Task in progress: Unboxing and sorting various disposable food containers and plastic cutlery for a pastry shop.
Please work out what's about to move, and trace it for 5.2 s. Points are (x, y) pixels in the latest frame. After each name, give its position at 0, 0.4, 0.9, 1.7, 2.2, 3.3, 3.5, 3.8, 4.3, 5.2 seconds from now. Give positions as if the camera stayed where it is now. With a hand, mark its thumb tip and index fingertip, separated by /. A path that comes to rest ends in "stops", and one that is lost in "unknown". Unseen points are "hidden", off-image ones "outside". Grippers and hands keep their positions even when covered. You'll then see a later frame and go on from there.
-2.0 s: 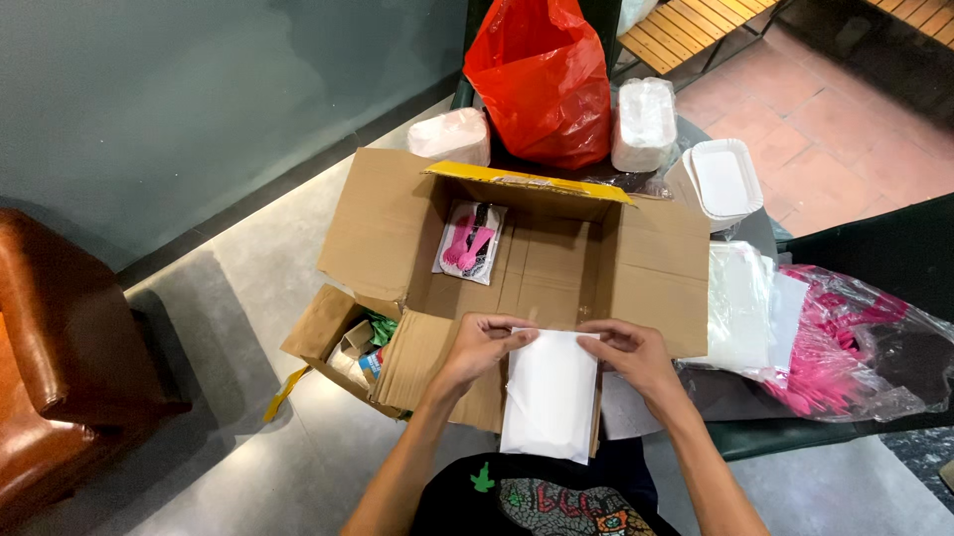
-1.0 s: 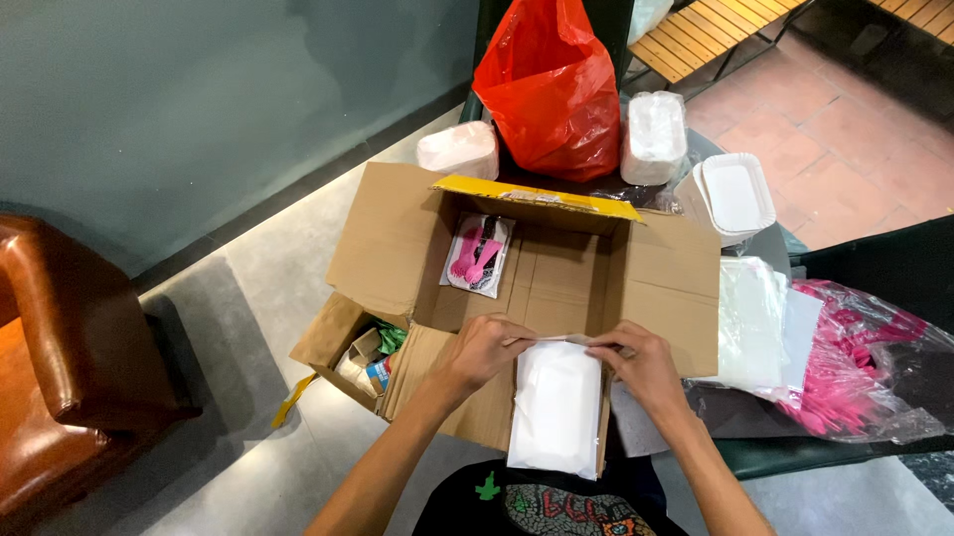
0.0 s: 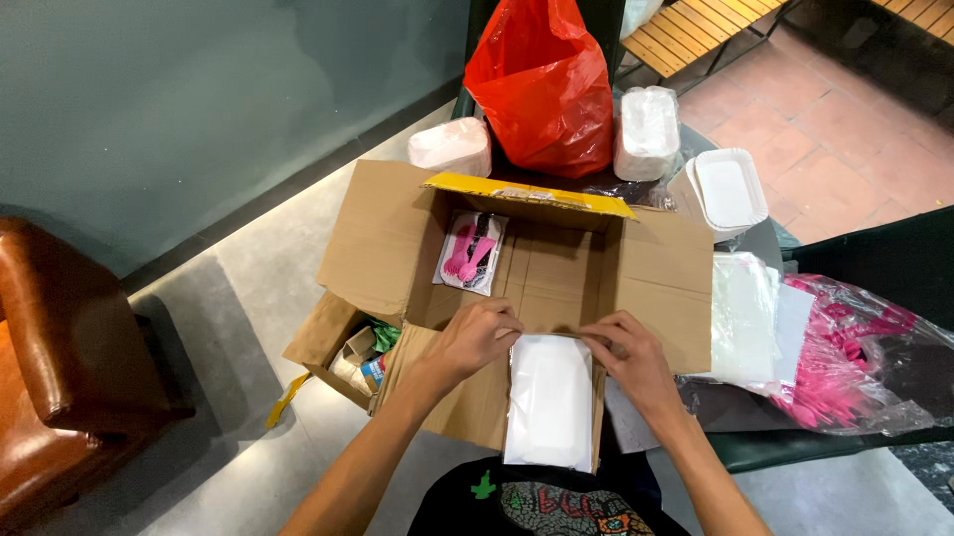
clear packet of white plates and pink cutlery: (550, 402) (548, 403) (549, 406) (550, 407) (549, 404) (551, 407) (549, 408) (551, 407) (554, 406) (578, 347)
left hand: (516, 339)/(518, 336) (507, 350)/(514, 345) (504, 359)/(521, 336) (502, 357)/(524, 338) (490, 356)/(525, 336) (505, 359)/(517, 347) (506, 358)/(516, 349) (505, 360)/(517, 348) (539, 355)/(533, 347) (538, 340)/(541, 324)
right hand: (586, 340)/(579, 329) (592, 357)/(582, 350) (593, 364)/(581, 357) (594, 366)/(585, 358) (607, 368)/(583, 361) (610, 374)/(583, 362) (610, 372)/(583, 362) (617, 382)/(593, 370) (606, 350)/(610, 339) (611, 354)/(606, 339)

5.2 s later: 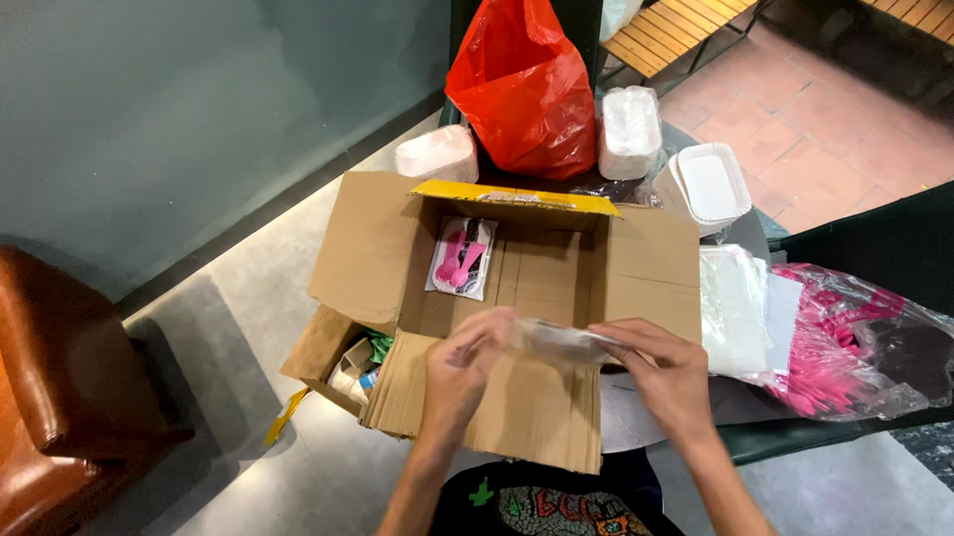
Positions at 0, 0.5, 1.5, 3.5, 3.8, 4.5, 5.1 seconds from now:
clear packet of white plates and pink cutlery: (560, 342) (530, 314) (518, 260) (516, 263) (515, 262) (520, 262) (513, 270)
left hand: (519, 338)/(523, 322) (519, 340)/(523, 348) (540, 323)/(528, 281) (535, 330)/(528, 310) (535, 331)/(530, 321) (507, 284)/(508, 297) (485, 286)/(478, 284)
right hand: (594, 348)/(588, 334) (594, 382)/(539, 367) (674, 405)/(662, 395) unknown

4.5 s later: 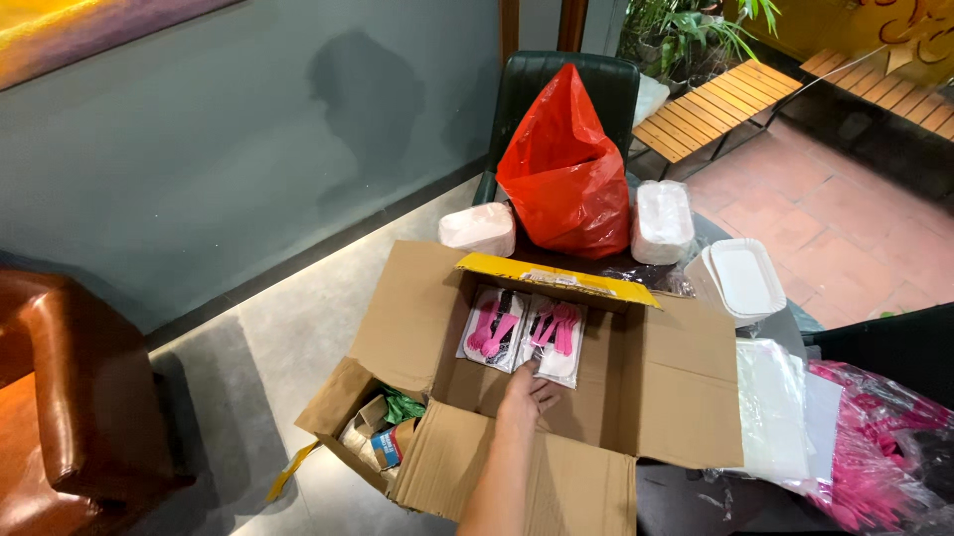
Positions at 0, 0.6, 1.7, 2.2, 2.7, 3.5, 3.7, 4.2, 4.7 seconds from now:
clear packet of white plates and pink cutlery: (552, 338) (546, 347) (614, 386) (574, 372) (551, 364) (546, 361) (550, 357) (548, 355) (545, 340)
clear packet of white plates and pink cutlery: (492, 328) (492, 328) (496, 323) (490, 329) (467, 337) (492, 334) stops
left hand: (538, 360)/(536, 371) (518, 361)/(509, 357) (530, 332)/(519, 327) (505, 367)/(487, 325) (469, 338)/(463, 329) (489, 352)/(504, 308) (523, 368)/(527, 330) (517, 365)/(517, 321) (549, 388)/(557, 357)

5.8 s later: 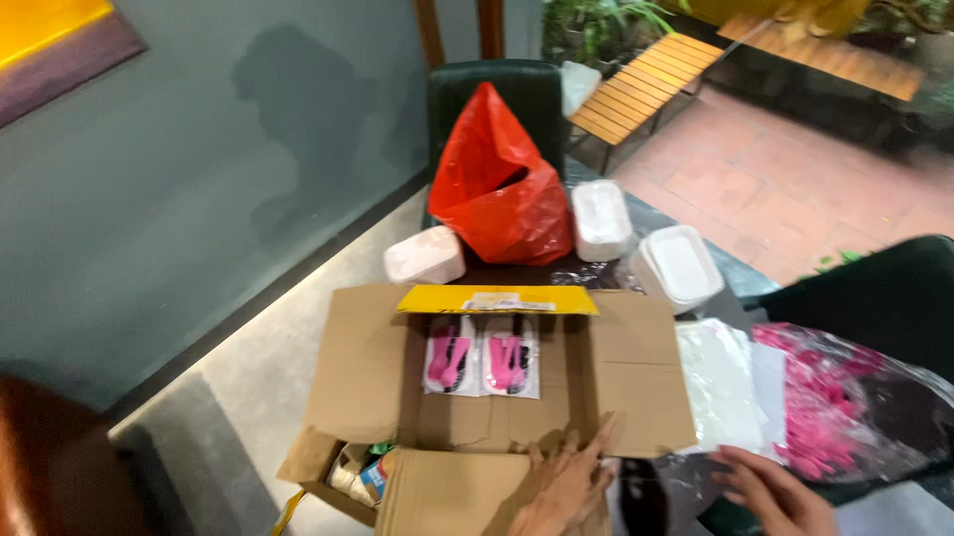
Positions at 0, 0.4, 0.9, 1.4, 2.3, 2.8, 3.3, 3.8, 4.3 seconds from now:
clear plastic bag with white sheet: hidden hidden hidden (710, 382) (717, 384) (734, 379) (737, 383) (799, 348) (697, 391)
left hand: (613, 462)/(614, 412) (629, 442)/(631, 417) (633, 440)/(624, 418) (623, 439)/(623, 414) (704, 443)/(713, 405) (706, 441)/(717, 403) (707, 444)/(715, 406) (752, 423)/(732, 393) (670, 390)/(669, 395)
right hand: (741, 471)/(725, 451) (722, 464)/(703, 454) (792, 430)/(776, 423) (778, 409)/(764, 402) (736, 380)/(739, 382) (754, 375)/(751, 376) (751, 367)/(750, 368) (825, 341)/(823, 334) (741, 388)/(733, 375)

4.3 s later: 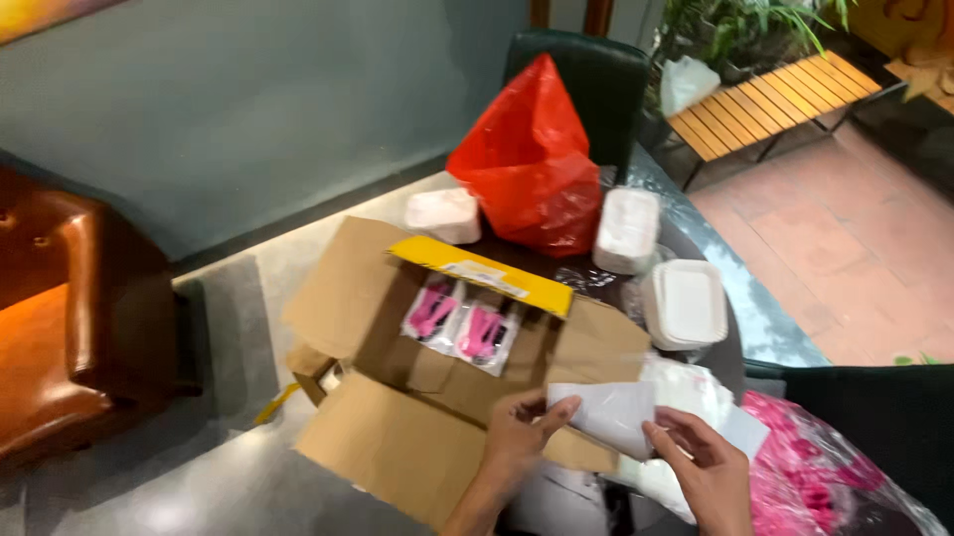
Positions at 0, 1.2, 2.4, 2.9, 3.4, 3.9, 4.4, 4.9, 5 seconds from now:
clear plastic bag with white sheet: (602, 414) (435, 383) (518, 379) stops
small stack of white paper plates: (690, 301) (690, 301) (691, 295) (703, 311) (612, 366) (639, 355) (642, 364) (632, 364) (631, 364)
left hand: (575, 402)/(575, 408) (432, 377)/(410, 403) (558, 430)/(556, 400) (611, 381)/(610, 355) (648, 355)/(639, 335) (667, 348)/(605, 289) (666, 361)/(610, 297) stops
right hand: (649, 428)/(650, 414) (606, 448)/(613, 421) (665, 319)/(729, 291) (706, 319)/(734, 316) (642, 414)/(628, 365) (664, 411)/(649, 387) (661, 422)/(657, 396) (660, 409)/(663, 383) (660, 410)/(654, 388)

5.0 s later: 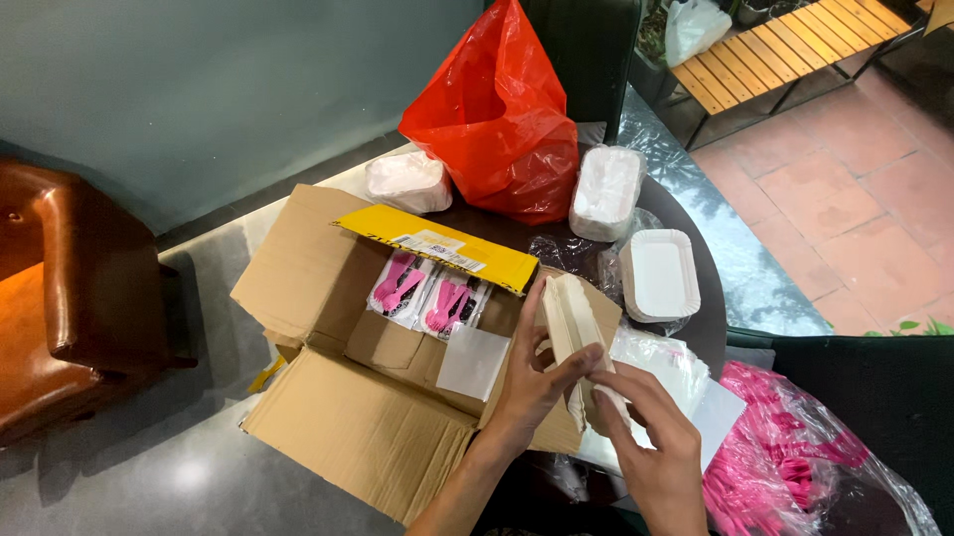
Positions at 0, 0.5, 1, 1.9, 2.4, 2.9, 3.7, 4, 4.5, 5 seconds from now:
small stack of white paper plates: (575, 345) (582, 344) (577, 339) (578, 336) (533, 373) (520, 370) (565, 348) (561, 358) (582, 349) (577, 358)
few white paper plates: hidden hidden hidden hidden (665, 268) (659, 269) (651, 289) (672, 294) (612, 317) (597, 330)
left hand: (593, 348)/(545, 275) (593, 348)/(541, 275) (596, 347)/(541, 271) (596, 346)/(545, 276) (533, 343)/(520, 301) (507, 329)/(503, 300) (571, 306)/(556, 291) (570, 315)/(557, 295) (591, 319)/(573, 278) (586, 327)/(553, 266)
right hand: (599, 398)/(595, 373) (610, 399)/(602, 377) (588, 404)/(583, 377) (590, 393)/(593, 391) (650, 310)/(655, 301) (638, 301)/(685, 278) (638, 321)/(673, 294) (670, 318)/(703, 304) (647, 364)/(643, 333) (636, 380)/(613, 355)

